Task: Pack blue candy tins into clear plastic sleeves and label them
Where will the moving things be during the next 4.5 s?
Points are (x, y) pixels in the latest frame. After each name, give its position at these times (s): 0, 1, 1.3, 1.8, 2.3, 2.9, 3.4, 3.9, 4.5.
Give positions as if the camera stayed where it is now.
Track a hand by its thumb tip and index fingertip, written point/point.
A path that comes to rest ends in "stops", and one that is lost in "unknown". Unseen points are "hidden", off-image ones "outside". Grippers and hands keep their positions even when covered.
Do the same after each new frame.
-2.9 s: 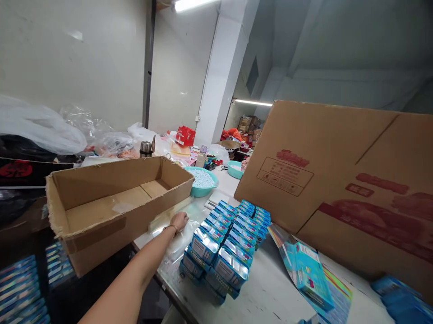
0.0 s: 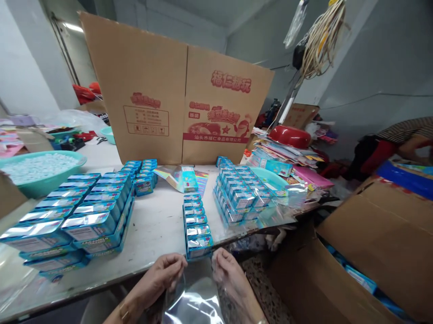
tray of blue candy tins: (196, 225) (196, 225) (196, 225) (196, 225) (192, 196) (192, 197) (193, 198) (191, 222) (190, 226)
clear plastic sleeve: (193, 295) (201, 288) (202, 290) (203, 287) (196, 163) (192, 184) (192, 189) (192, 232) (191, 233)
left hand: (184, 257)/(186, 265) (187, 244)/(185, 258) (187, 246)/(184, 259) (190, 245)/(186, 260) (181, 180)/(180, 185) (181, 195)/(177, 202) (179, 205)/(176, 207) (177, 199)/(179, 195) (176, 192)/(177, 200)
right hand: (219, 249)/(218, 258) (216, 238)/(216, 250) (215, 239)/(217, 252) (215, 234)/(214, 246) (199, 174)/(198, 184) (195, 196)/(194, 203) (198, 207)/(198, 207) (195, 198)/(193, 192) (193, 190)/(192, 196)

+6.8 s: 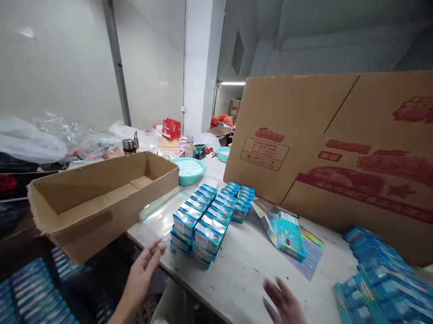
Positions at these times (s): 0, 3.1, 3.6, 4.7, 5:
clear plastic sleeve: hidden (234, 296) outside outside outside

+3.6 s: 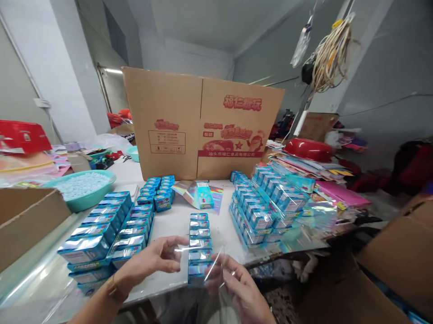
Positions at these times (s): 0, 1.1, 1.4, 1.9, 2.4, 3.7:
clear plastic sleeve: (203, 279) (211, 292) (207, 296) (226, 319) outside outside
left hand: (180, 261)/(189, 241) (184, 236)/(188, 239) (188, 235)/(194, 237) (207, 246)/(214, 232) (205, 276)/(200, 282) (195, 299)/(196, 316)
right hand: (223, 271)/(212, 258) (232, 293)/(233, 267) (240, 292)/(238, 270) (229, 250)/(217, 235) (243, 239)/(236, 239) (231, 286)/(228, 295)

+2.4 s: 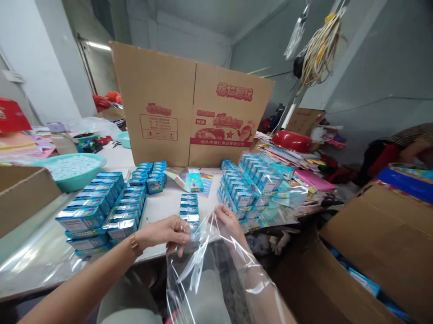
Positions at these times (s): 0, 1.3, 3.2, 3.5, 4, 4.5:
tray of blue candy tins: (189, 218) (189, 218) (193, 196) (194, 195) (191, 219) (191, 222)
clear plastic sleeve: (216, 274) (198, 296) (194, 187) (194, 189) (192, 230) (192, 233)
left hand: (191, 235)/(187, 241) (183, 255)/(183, 269) (183, 202)/(180, 206) (183, 201)/(180, 203) (180, 200)/(181, 195) (182, 190)/(182, 196)
right hand: (224, 208)/(219, 211) (212, 245)/(210, 253) unknown

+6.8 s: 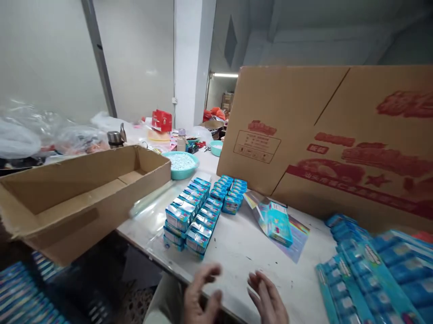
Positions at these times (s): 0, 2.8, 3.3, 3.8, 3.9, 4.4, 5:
clear plastic sleeve: hidden (155, 209) (250, 281) outside outside outside outside
left hand: (218, 284)/(217, 266) (163, 196)/(161, 203) outside outside/(244, 311) (223, 271)/(233, 234) (303, 318)/(291, 288) (313, 302)/(289, 307)

